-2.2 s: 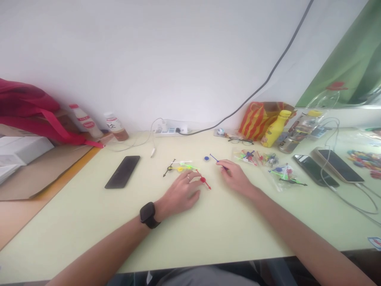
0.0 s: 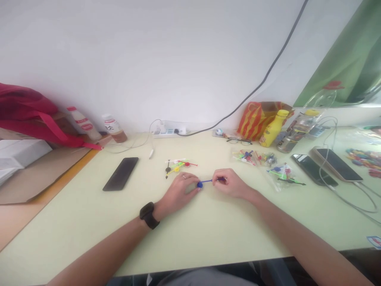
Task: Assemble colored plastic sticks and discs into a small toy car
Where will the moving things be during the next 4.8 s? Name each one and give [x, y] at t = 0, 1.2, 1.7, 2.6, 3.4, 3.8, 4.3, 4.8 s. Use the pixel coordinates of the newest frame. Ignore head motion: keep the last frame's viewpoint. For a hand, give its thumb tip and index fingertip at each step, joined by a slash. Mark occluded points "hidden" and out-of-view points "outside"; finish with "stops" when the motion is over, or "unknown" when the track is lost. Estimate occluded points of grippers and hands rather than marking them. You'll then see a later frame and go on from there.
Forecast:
right hand: [216, 184]/[216, 188] [207, 182]/[206, 180] [207, 182]/[206, 180] [213, 174]/[222, 195] [205, 186]/[208, 180] [210, 179]/[205, 173] [205, 184]/[206, 178] [212, 177]/[206, 184]

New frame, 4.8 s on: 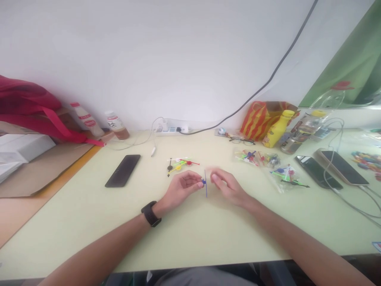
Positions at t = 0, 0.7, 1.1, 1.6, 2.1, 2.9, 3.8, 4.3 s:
left hand: [204, 186]/[201, 181] [204, 186]/[202, 182] [202, 182]/[199, 179] [203, 185]/[201, 181] [202, 183]/[201, 181] [201, 180]/[199, 177] [190, 174]/[194, 170] [191, 173]/[190, 162]
right hand: [214, 176]/[208, 183] [209, 183]/[208, 174] [215, 169]/[218, 192] [207, 183]/[208, 180] [210, 176]/[210, 163] [212, 173]/[215, 182] [206, 183]/[206, 186] [206, 194]/[199, 191]

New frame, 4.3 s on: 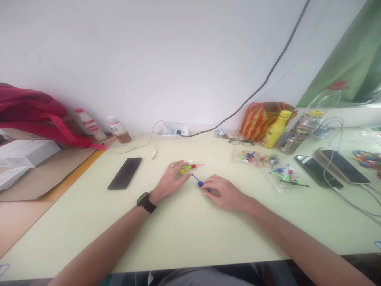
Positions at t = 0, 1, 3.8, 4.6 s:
red plastic spinner arrow with disc: [193, 167] [209, 181] hidden [212, 185]
yellow plastic spinner arrow with disc: [182, 172] [196, 186] hidden [195, 184]
green plastic spinner arrow with disc: [188, 168] [204, 184] hidden [203, 181]
clear plastic bag: hidden hidden [245, 134] [205, 141]
left hand: [190, 174]/[190, 164] [201, 194]/[204, 178] outside/[254, 255] [200, 140]/[196, 137]
right hand: [206, 195]/[199, 192] [206, 194]/[204, 178] [250, 128]/[247, 125] [214, 138]/[213, 133]

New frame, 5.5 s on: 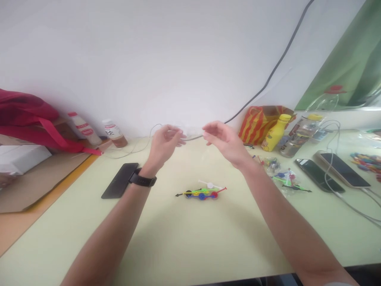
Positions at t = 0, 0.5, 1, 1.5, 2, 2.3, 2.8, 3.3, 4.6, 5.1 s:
white plastic spinner arrow with disc: [210, 185] [210, 185] [210, 185] [210, 185] [210, 185] [210, 185] [210, 185] [210, 185] [216, 139] [203, 141]
clear plastic bag: [193, 135] [195, 130] [203, 141] [207, 144] [208, 145] [211, 148] [211, 167] [209, 171] [178, 159] [180, 162]
left hand: [186, 131]/[182, 134] [181, 127]/[183, 123] [189, 130]/[196, 132] [187, 129]/[196, 134] [189, 129]/[200, 136] [183, 125]/[193, 129] [197, 168]/[206, 150] [201, 197]/[221, 165] [173, 145]/[192, 149] [178, 149]/[196, 155]
right hand: [204, 134]/[204, 132] [210, 127]/[208, 131] [213, 142]/[196, 141] [214, 147]/[193, 137] [219, 150]/[191, 142] [216, 158]/[191, 144] [216, 214]/[183, 183] [213, 218]/[190, 191] [218, 131]/[219, 132] [218, 139]/[216, 138]

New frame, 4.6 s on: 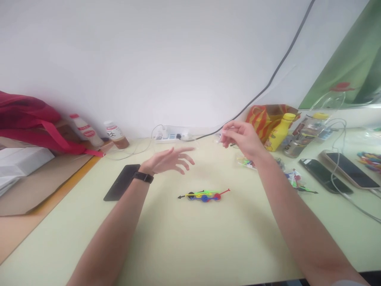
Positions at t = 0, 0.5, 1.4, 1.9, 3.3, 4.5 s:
yellow plastic spinner arrow with disc: [199, 195] [199, 195] [199, 195] [199, 195] [199, 195] [212, 160]
green plastic spinner arrow with disc: [208, 193] [208, 193] [208, 193] [211, 171] [197, 167] [192, 164]
white plastic spinner arrow with disc: [219, 140] [206, 142] [184, 169] [184, 170] [191, 169] [189, 170]
clear plastic bag: [180, 160] [182, 163] [184, 163] [185, 163] [192, 164] [189, 162]
left hand: [175, 146]/[195, 150] [180, 150]/[198, 156] [183, 148]/[199, 150] [184, 149]/[200, 152] [195, 153]/[209, 153] [188, 149]/[200, 150]
right hand: [221, 132]/[223, 133] [221, 140]/[219, 139] [216, 197]/[216, 192] [216, 170]/[214, 172] [206, 146]/[209, 159] [217, 156]/[217, 156]

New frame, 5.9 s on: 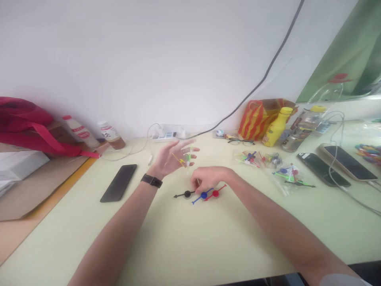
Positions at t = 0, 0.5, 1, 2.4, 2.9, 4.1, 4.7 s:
blue plastic spinner arrow with disc: [204, 195] [204, 195] [204, 195] [204, 195] [204, 195] [200, 189] [213, 139]
black plastic spinner arrow with disc: [188, 194] [208, 136] [190, 152] [197, 157] [199, 158] [195, 155] [200, 160]
yellow plastic spinner arrow with disc: [182, 161] [182, 166] [186, 168] [196, 162] [192, 161] [192, 160] [195, 163]
green plastic spinner arrow with disc: [188, 157] [190, 163] [194, 163] [203, 157] [205, 159] [200, 155] [205, 159]
white plastic spinner arrow with disc: [188, 164] [188, 171] [193, 170] [204, 163] [205, 165] [203, 158] hidden
clear plastic bag: [185, 158] [187, 163] [191, 164] [200, 161] [201, 162] [198, 158] [201, 162]
left hand: [179, 140]/[195, 141] [185, 149]/[201, 148] [187, 147]/[203, 149] [201, 166]/[201, 155] [202, 170]/[202, 155] [201, 161]/[200, 153] [206, 166]/[205, 160]
right hand: [197, 195]/[198, 194] [212, 128]/[212, 131] [194, 140]/[194, 143] [205, 144]/[203, 147] [203, 147]/[202, 150] [207, 194]/[208, 193] [218, 138]/[214, 140]

